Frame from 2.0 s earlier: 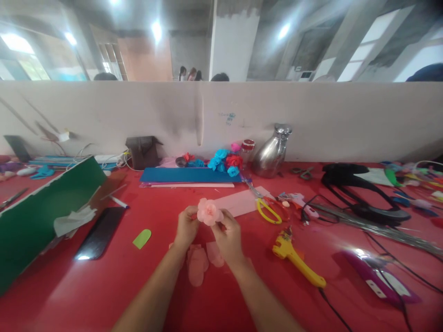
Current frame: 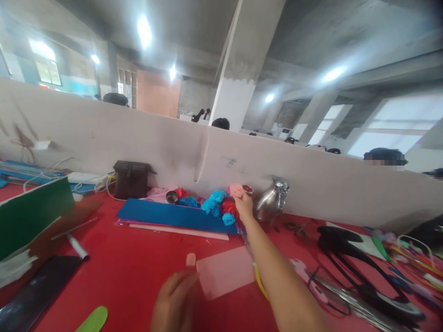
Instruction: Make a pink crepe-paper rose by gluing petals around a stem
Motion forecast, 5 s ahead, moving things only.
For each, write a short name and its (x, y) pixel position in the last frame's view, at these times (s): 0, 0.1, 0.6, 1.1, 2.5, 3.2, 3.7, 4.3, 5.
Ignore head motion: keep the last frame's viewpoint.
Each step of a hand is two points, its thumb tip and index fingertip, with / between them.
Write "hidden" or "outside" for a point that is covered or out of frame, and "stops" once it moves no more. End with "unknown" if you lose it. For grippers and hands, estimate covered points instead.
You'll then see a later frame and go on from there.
pink crepe-paper rose: (232, 196) (233, 191) (224, 199) stops
left hand: (188, 289)/(196, 275) (189, 290)/(197, 276) (192, 291)/(199, 282) (198, 285)/(192, 259) (199, 305)/(201, 280) (166, 246)/(173, 240) (164, 237)/(168, 238) (166, 237)/(175, 236) (152, 243)/(156, 239)

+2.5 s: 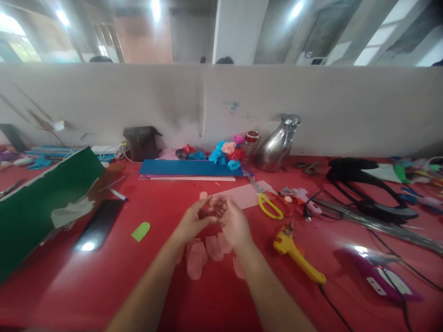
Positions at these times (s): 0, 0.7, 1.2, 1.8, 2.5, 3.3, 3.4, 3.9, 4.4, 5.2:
thin wooden stem stick: hidden hidden hidden hidden hidden (201, 212) (204, 211) (188, 195) (184, 202) (187, 191)
left hand: (211, 215)/(212, 204) (184, 190)/(190, 186) (181, 184)/(185, 185) (182, 183)/(189, 182) (172, 188)/(175, 186) (194, 215)/(199, 214) (199, 216)/(205, 213) (189, 195)/(193, 189) (186, 197)/(190, 193) (188, 199)/(190, 194)
right hand: (228, 197)/(217, 200) (223, 206)/(219, 205) (239, 205)/(236, 205) (235, 205)/(232, 205) (234, 205)/(230, 206) (221, 201)/(218, 206) (219, 202)/(216, 207) (217, 205)/(214, 209) (243, 247)/(236, 246) (202, 197)/(201, 199)

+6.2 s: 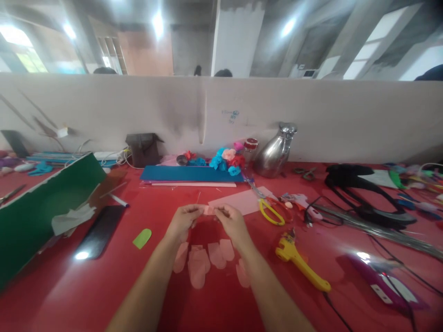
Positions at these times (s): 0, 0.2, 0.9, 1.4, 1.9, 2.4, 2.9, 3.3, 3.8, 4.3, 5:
yellow hot glue gun: (296, 257) (296, 257) (296, 257) (296, 257) (296, 257) (296, 257) (296, 257) (296, 257) (295, 257) (269, 215) (223, 212)
thin wooden stem stick: (197, 198) (191, 198) (199, 198) (208, 209) hidden hidden hidden (204, 211) (207, 217) hidden hidden
small pink paper petal: (209, 210) (211, 214) (208, 214) (216, 207) (215, 205) (215, 205) (214, 206) (211, 204) (212, 217) (200, 211) (198, 213)
small pink paper petal: hidden (201, 209) (209, 221) stops
left hand: (206, 208)/(204, 210) (203, 206)/(200, 209) (205, 208)/(206, 205) (213, 211)/(214, 202) (215, 211)/(215, 206) (214, 213)/(214, 209) (213, 214)/(211, 209) (209, 213)/(207, 209) (211, 219)/(211, 216) (193, 215)/(198, 215) (189, 213)/(190, 213)
right hand: (215, 209)/(213, 210) (217, 212)/(214, 211) (208, 213)/(210, 216) (221, 205)/(222, 204) (218, 206)/(217, 206) (218, 206)/(217, 207) (218, 207)/(217, 209) (252, 232)/(250, 225) (300, 267)/(300, 249) (260, 222)/(259, 225) (214, 216)/(217, 216)

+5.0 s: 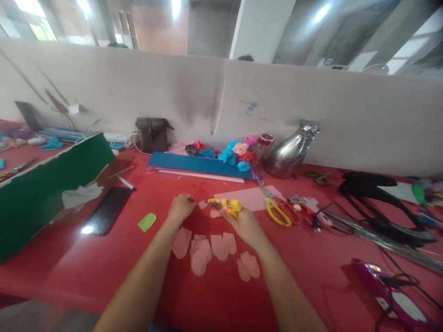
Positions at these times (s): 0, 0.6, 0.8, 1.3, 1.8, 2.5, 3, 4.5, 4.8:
yellow hot glue gun: (230, 207) (220, 206) (220, 206) (220, 206) (221, 209) (225, 209) (222, 208) (245, 219) (285, 254)
right hand: (222, 210)/(223, 210) (213, 211)/(213, 205) (212, 211)/(214, 206) (211, 211)/(215, 208) (213, 214)/(216, 210) (218, 213)/(219, 209) (214, 212)/(217, 209) (243, 227)/(246, 225) (294, 261)/(287, 248)

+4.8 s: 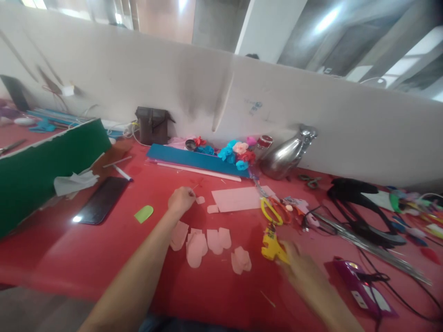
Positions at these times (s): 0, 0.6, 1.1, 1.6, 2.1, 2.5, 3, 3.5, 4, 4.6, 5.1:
yellow hot glue gun: (276, 250) (287, 257) stops
thin wooden stem stick: hidden (187, 181) (195, 181) (217, 199) (216, 207) stops
small pink paper petal: (200, 200) (202, 200) (206, 192) (230, 203) (224, 209) stops
left hand: (192, 198)/(193, 199) (187, 182)/(190, 178) (195, 184)/(196, 180) (216, 209)/(219, 201) (216, 210)/(215, 209) (216, 210)/(216, 209) (216, 209)/(216, 208) (214, 210)/(214, 208) (219, 208)/(216, 212) stops
right hand: (283, 256)/(278, 244) (204, 197)/(202, 193) (212, 193)/(209, 192) (235, 205)/(233, 197) (227, 209)/(227, 199) (227, 208)/(225, 198) (227, 206)/(223, 206) (227, 206)/(225, 206) (226, 207)/(226, 209) (226, 205)/(225, 203) (224, 207)/(221, 209)

